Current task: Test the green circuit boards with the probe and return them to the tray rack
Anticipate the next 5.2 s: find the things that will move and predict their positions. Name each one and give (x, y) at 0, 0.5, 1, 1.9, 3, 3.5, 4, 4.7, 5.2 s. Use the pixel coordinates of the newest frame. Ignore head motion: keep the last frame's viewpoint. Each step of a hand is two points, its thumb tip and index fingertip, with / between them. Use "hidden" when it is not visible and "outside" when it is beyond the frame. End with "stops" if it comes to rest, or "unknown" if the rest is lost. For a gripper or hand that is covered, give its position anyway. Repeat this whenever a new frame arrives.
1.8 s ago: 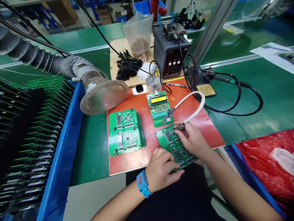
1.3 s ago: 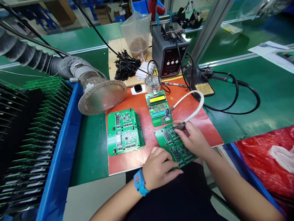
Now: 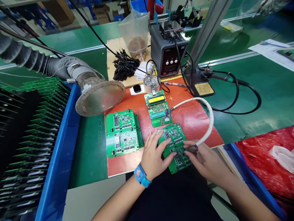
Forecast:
test probe with white-wrapped cable: (193, 148) (194, 147) (193, 147) (193, 147) (186, 126) (180, 128) stops
green circuit board with digit displays: (175, 147) (175, 147) (175, 147) (175, 147) (127, 132) (121, 133) stops
left hand: (173, 153)/(171, 140) (173, 152)/(171, 140) (189, 166)/(171, 139) (189, 173)/(177, 134) (130, 158)/(126, 118) (136, 151)/(131, 125) (177, 177)/(174, 154) (178, 178)/(174, 154) (175, 172)/(175, 155)
right hand: (188, 152)/(184, 144) (189, 152)/(185, 144) (188, 152)/(185, 144) (189, 151)/(185, 145) (180, 129)/(178, 122) (176, 131)/(173, 124) (174, 131)/(171, 125) stops

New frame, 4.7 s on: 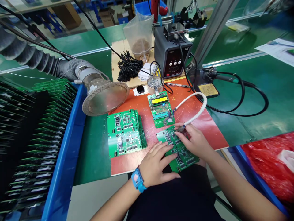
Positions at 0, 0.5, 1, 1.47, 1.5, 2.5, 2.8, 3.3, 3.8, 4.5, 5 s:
test probe with white-wrapped cable: (181, 128) (181, 129) (182, 129) (182, 129) (182, 129) (197, 148) (195, 149) stops
left hand: (180, 179)/(177, 155) (177, 174)/(177, 156) (179, 175)/(177, 155) (180, 179)/(177, 156) (180, 179)/(177, 156) (181, 180)/(177, 155) (182, 180)/(177, 155) (187, 191)/(177, 155) (194, 175)/(176, 133) stops
right hand: (177, 132)/(175, 127) (177, 132)/(175, 128) (177, 132)/(175, 128) (178, 133)/(176, 128) (178, 133)/(176, 128) (192, 152)/(187, 143) (190, 153)/(185, 146) stops

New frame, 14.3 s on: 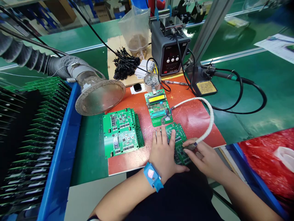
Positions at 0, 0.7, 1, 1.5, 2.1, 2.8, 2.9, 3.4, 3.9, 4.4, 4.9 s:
test probe with white-wrapped cable: (192, 145) (192, 145) (191, 146) (192, 146) (192, 146) (193, 146) (193, 146) (199, 147) (205, 156) (206, 158) (203, 159)
right hand: (188, 149)/(184, 146) (187, 149)/(184, 146) (187, 150)/(184, 146) (186, 150)/(184, 146) (187, 149)/(184, 145) (186, 150)/(184, 146) (187, 150)/(184, 146) (191, 150)/(188, 146) (193, 157)/(193, 153) (195, 158)/(194, 153) (193, 158)/(192, 155)

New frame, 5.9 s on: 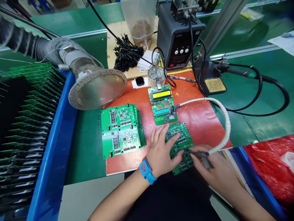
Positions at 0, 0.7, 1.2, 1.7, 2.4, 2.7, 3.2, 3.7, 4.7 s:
test probe with white-wrapped cable: (201, 155) (201, 154) (200, 154) (200, 153) (200, 154) (220, 145) (189, 127) (185, 128) (184, 126)
green circuit board with digit displays: (178, 147) (178, 147) (178, 147) (178, 147) (178, 147) (179, 151) (127, 130) (126, 130) (117, 132)
left hand: (180, 151)/(180, 135) (179, 150)/(179, 134) (179, 150)/(180, 135) (189, 160)/(182, 134) (191, 173)/(182, 130) (182, 181)/(183, 133) (128, 157)/(130, 113) (126, 157)/(127, 114) (157, 173)/(158, 141)
right hand: (194, 155)/(192, 152) (195, 156)/(192, 151) (194, 156)/(192, 151) (195, 156)/(193, 151) (195, 156)/(192, 151) (205, 146)/(204, 139) (183, 131)/(181, 126) (180, 131)/(178, 127) (180, 131)/(178, 128)

